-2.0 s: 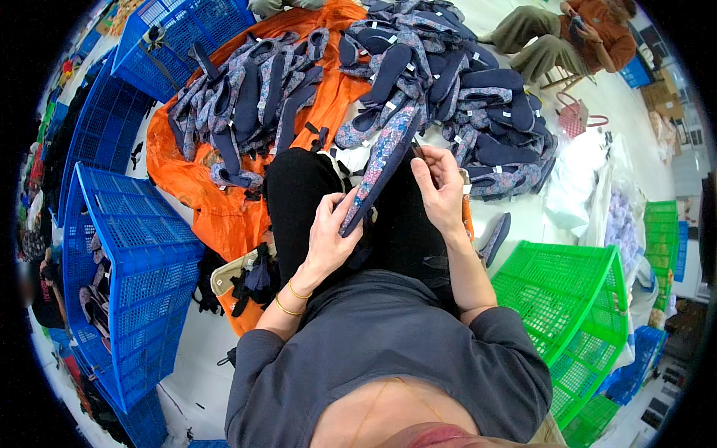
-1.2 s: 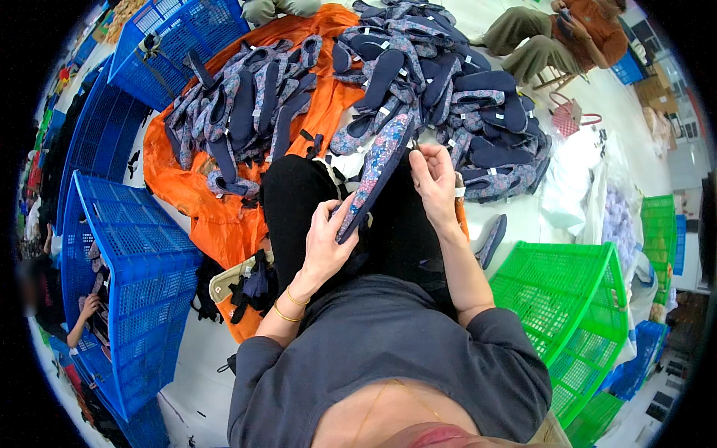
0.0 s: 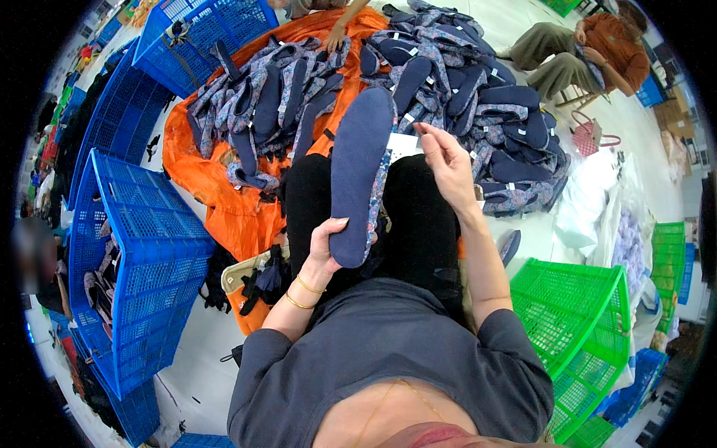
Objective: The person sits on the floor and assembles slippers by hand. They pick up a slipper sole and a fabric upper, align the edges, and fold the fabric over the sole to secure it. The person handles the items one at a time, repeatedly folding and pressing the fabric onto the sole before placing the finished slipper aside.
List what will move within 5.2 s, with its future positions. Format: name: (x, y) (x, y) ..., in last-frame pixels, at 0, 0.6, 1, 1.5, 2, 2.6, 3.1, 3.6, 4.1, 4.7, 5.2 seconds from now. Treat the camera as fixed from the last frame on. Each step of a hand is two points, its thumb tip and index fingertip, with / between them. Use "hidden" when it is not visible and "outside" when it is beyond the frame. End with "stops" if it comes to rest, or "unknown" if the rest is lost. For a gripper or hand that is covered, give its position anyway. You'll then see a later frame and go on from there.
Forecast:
floral slipper with navy sole: (361, 175) (369, 186) (280, 97) (271, 106) stops
floral slipper with navy sole: hidden hidden (477, 163) (477, 163) (459, 155) (368, 128) (373, 171) (375, 174) stops
small dark thread snips: (421, 130) (447, 125) (526, 136) hidden hidden (410, 162) (403, 229) (436, 202) (393, 202) (390, 203) (431, 198)
left hand: (345, 221)/(368, 206) (345, 229)/(376, 216) (286, 124)/(300, 116) (329, 120)/(333, 115) (343, 123)/(347, 115) (359, 140)/(375, 100) (338, 186)/(337, 166) (374, 216)/(383, 215) (380, 222)/(391, 222) (383, 224)/(391, 223) (379, 227)/(363, 206)
right hand: (424, 140)/(421, 124) (451, 124)/(440, 126) (513, 134)/(513, 133) (473, 186)/(476, 191) (473, 152)/(476, 157) (402, 132)/(395, 144) (399, 188)/(399, 191) (422, 200)/(415, 192) (399, 215)/(401, 192) (395, 212)/(395, 193) (421, 211)/(435, 191)

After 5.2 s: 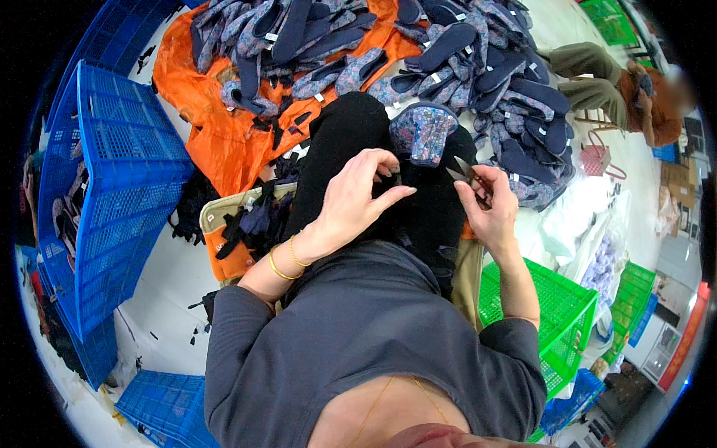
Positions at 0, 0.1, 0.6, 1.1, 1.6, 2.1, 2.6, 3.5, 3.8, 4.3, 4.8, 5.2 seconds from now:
floral slipper with navy sole: (423, 133) (423, 133) (423, 131) (422, 130) (422, 131) (419, 130) (440, 109) (438, 102) (439, 109) (441, 95) (443, 112) (440, 110)
small dark thread snips: (468, 177) (467, 182) (429, 165) (427, 162) (443, 160) (477, 139) (499, 148) (482, 140) (501, 129) (484, 135) (465, 141) (500, 126)
left hand: (407, 193)/(394, 164) (413, 182)/(403, 160) (404, 166)/(402, 157) (404, 166)/(401, 159) (406, 172)/(403, 166) (401, 153)/(417, 157) (446, 143)/(444, 118) (461, 151)/(462, 130) (458, 153)/(458, 135) (446, 152)/(442, 134) (438, 151)/(443, 133) (434, 154)/(439, 136)
right hand: (455, 187)/(475, 171) (453, 189)/(472, 174) (429, 181)/(445, 159) (427, 175)/(442, 159) (441, 171)/(456, 156) (451, 149)/(470, 122) (470, 139)/(486, 126) (472, 145)/(487, 127) (489, 137)/(498, 128) (488, 132)/(467, 121) (455, 151)/(467, 130) (493, 134)/(495, 120)

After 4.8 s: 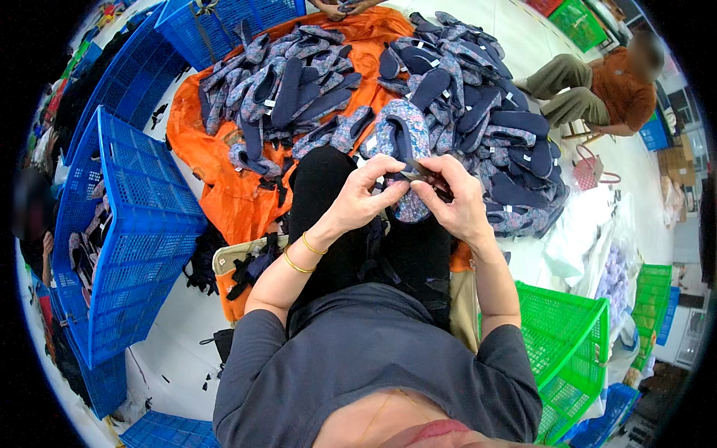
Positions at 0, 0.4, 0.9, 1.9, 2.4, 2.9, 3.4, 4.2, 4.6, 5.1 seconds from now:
floral slipper with navy sole: (403, 155) (400, 153) (434, 129) (373, 198) (376, 201) (369, 204) (371, 212) hidden hidden hidden
floral slipper with navy sole: hidden hidden hidden hidden hidden hidden hidden (494, 220) (489, 196) (480, 157)
small dark thread snips: (423, 176) (455, 156) (445, 156) (423, 156) (420, 158) (416, 161) (413, 164) hidden hidden hidden
left hand: (403, 188)/(406, 173) (400, 192)/(402, 176) (396, 201)/(396, 170) (371, 208)/(388, 199) (386, 220)/(391, 209) (365, 205)/(382, 208) (368, 212)/(384, 218) (369, 115)/(372, 107) (373, 135)/(373, 128) (387, 142)/(385, 139)
right hand: (416, 185)/(424, 166) (448, 165)/(451, 152) (419, 185)/(426, 159) (418, 165)/(427, 151) (428, 150)/(428, 156) (411, 182)/(413, 169) (404, 176)/(413, 162) (509, 214)/(506, 215) (502, 195)/(497, 193) (502, 156)/(494, 162)

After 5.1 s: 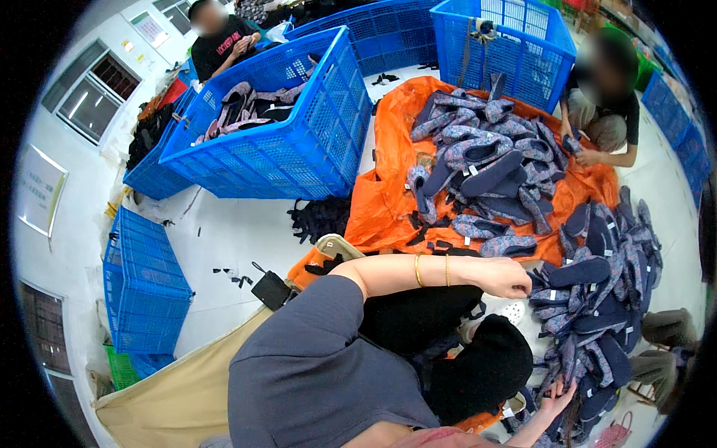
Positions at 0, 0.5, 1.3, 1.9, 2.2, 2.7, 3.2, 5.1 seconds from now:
floral slipper with navy sole: (563, 364) (542, 269) (522, 319) (499, 339) (476, 344) (471, 342) (469, 345) (465, 351)
small dark thread snips: hidden hidden hidden (544, 362) (517, 373) (493, 387) stops
left hand: (522, 298)/(523, 293) (542, 275)/(555, 258) (505, 331)/(535, 313) (487, 339)/(501, 326) (463, 345)/(484, 335) (448, 361)/(466, 356) (450, 362)/(465, 358) (414, 382)/(433, 381)
right hand: (577, 379)/(567, 378) (532, 345)/(548, 336) (567, 333)/(563, 325) (523, 349)/(528, 343) (495, 359)/(501, 356) (470, 371)/(480, 362) (469, 369)/(475, 365) (475, 388)/(493, 386)

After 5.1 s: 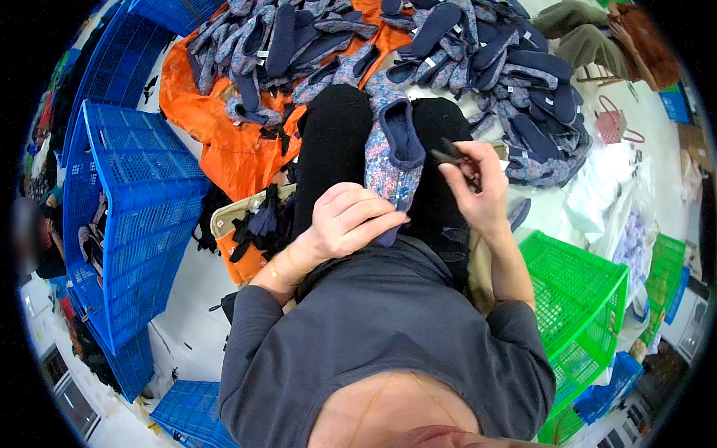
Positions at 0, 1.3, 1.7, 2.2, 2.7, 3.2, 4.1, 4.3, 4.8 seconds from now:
floral slipper with navy sole: (392, 155) (421, 95) (430, 107) (366, 134) (372, 156) (370, 158) (375, 154) (383, 152) (381, 145)
small dark thread snips: (456, 159) (456, 146) (470, 152) (448, 137) (408, 112) (413, 114) (457, 73) (452, 76) (439, 85)
left hand: (387, 226)/(398, 205) (386, 144)/(391, 124) (384, 172)/(393, 113) (339, 110)/(368, 105) (353, 127)/(380, 127) (358, 127)/(382, 130) (366, 123)/(387, 123) (377, 121)/(391, 116) (377, 105)/(395, 110)
right hand: (443, 172)/(453, 153) (444, 146)/(427, 130) (424, 150)/(427, 122) (417, 152)/(441, 112) (394, 126)/(403, 104) (403, 130)/(414, 105) (448, 90)/(455, 82) (421, 106)/(435, 109) (439, 99)/(444, 81)

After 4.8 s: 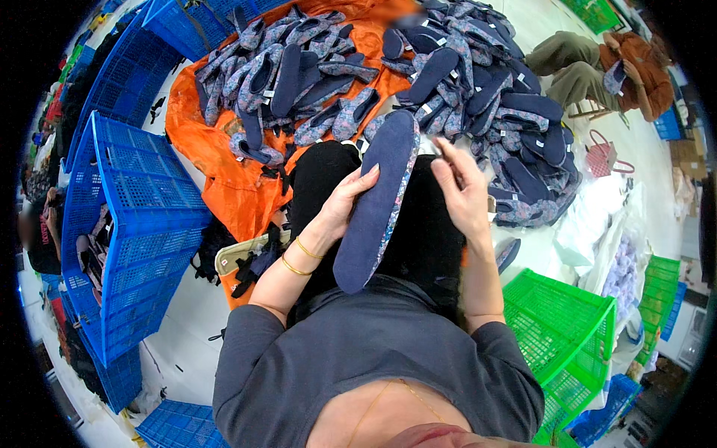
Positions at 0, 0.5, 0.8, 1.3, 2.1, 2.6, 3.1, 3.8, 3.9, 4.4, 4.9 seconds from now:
floral slipper with navy sole: (378, 199) (374, 207) (371, 169) (346, 114) (297, 104) (350, 70) stops
floral slipper with navy sole: hidden hidden hidden hidden hidden (507, 216) (496, 208) (381, 115) (366, 117) (374, 150) (382, 165)
small dark thread snips: (433, 151) (421, 159) (430, 141) (444, 114) (485, 131) hidden hidden hidden hidden hidden hidden
left hand: (376, 167)/(393, 170) (371, 175)/(388, 178) (358, 127)/(376, 128) (340, 62)/(360, 61) (311, 56)/(327, 67) (355, 114)/(360, 104) (371, 128)/(371, 125) (356, 74)/(368, 74) (355, 85)/(361, 74) (368, 167)/(372, 127) (371, 189)/(377, 156)
right hand: (432, 164)/(438, 145) (411, 170)/(419, 156) (444, 143)/(449, 144) (444, 129)/(446, 117) (482, 125)/(481, 119) (530, 213)/(527, 222) (514, 206)/(519, 219) (414, 192)/(407, 176) (411, 202)/(400, 186) (444, 178)/(442, 171) (443, 184)/(447, 172)

